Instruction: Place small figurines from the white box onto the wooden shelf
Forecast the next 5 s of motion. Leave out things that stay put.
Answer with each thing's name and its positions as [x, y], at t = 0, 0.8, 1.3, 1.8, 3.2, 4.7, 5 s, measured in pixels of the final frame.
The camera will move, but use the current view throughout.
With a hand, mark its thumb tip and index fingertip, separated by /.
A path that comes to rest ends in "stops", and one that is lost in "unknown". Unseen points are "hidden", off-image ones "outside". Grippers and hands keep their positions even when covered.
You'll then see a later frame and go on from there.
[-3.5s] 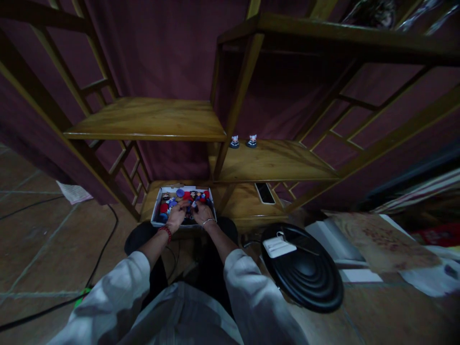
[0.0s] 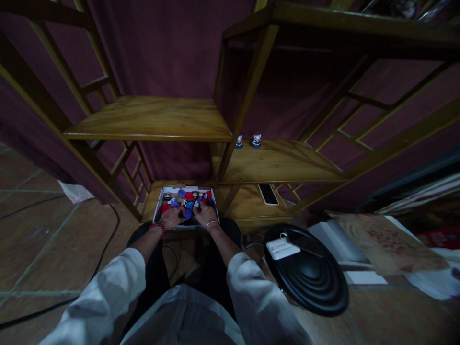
left hand: [183, 220]/[185, 213] [182, 218]/[186, 212] [175, 212]/[178, 211] [179, 206]/[182, 203] [188, 212]/[190, 208] [184, 207]/[187, 200] [178, 208]/[182, 200]

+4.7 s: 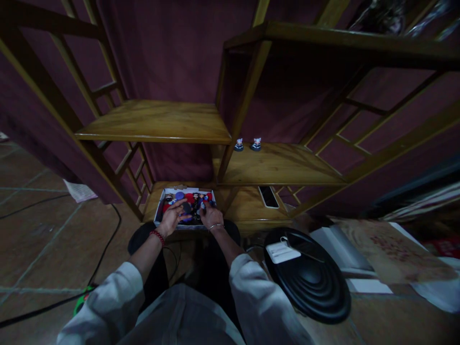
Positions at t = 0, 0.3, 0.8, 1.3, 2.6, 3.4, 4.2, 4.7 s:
right hand: [202, 209]/[205, 207] [202, 206]/[203, 202] [197, 206]/[198, 202] stops

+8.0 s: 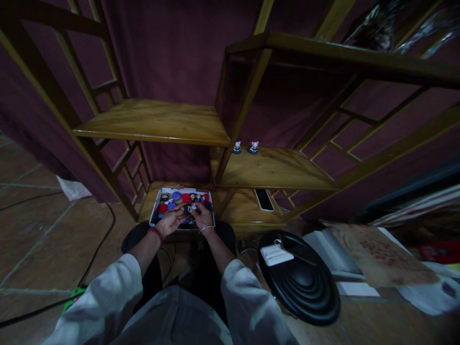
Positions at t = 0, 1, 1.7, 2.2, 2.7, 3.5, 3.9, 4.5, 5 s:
round black figurine base: [186, 210] [186, 207] [179, 206] [176, 207] [178, 211] [176, 209] [177, 207] [180, 206] [182, 207]
left hand: [184, 210]/[186, 202] [184, 206]/[185, 201] [177, 203]/[179, 199] [173, 204]/[175, 201] [174, 210]/[179, 202] [176, 207]/[179, 204] [175, 206]/[180, 203] [178, 206]/[182, 198] [179, 205]/[183, 198]

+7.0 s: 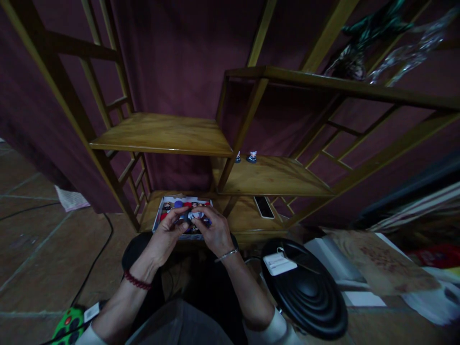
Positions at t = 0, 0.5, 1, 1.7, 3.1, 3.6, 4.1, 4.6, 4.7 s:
right hand: [194, 219]/[192, 213] [194, 219]/[193, 212] [196, 219]/[195, 211] [196, 219]/[195, 212] [195, 217]/[195, 209] [194, 218]/[193, 210] [197, 218]/[194, 210] [199, 216]/[198, 203] [199, 215]/[199, 204]

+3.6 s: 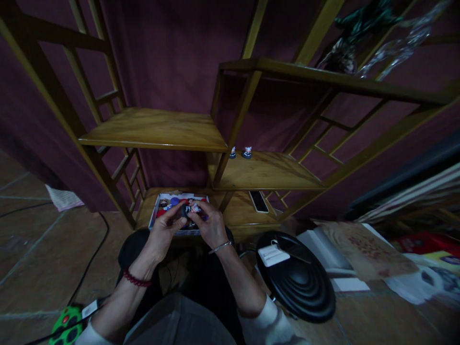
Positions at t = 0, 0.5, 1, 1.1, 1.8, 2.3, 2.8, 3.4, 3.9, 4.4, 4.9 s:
small white-headed figurine: [194, 208] [195, 208] [192, 203] [193, 203] [210, 206] [228, 204] [248, 197] [268, 185] [267, 185] [263, 197] [229, 211]
round black figurine base: [185, 211] [187, 211] [188, 211] [189, 211] [205, 210] [223, 210] [245, 204] [264, 192] [263, 190] [261, 203] [226, 217]
left hand: [188, 219]/[186, 201] [190, 218]/[188, 203] [188, 213]/[187, 201] [188, 213]/[187, 201] [207, 215]/[205, 202] [226, 214]/[224, 202] [248, 208]/[244, 196] [272, 198]/[264, 187] [272, 196]/[265, 185] [272, 209]/[266, 197] [236, 223]/[231, 212]
right hand: [190, 213]/[188, 206] [193, 213]/[190, 206] [195, 211]/[194, 198] [195, 210]/[194, 199] [210, 210]/[208, 201] [229, 208]/[225, 200] [248, 203]/[245, 195] [269, 191]/[264, 184] [268, 191]/[264, 181] [263, 201]/[261, 194] [229, 215]/[225, 209]

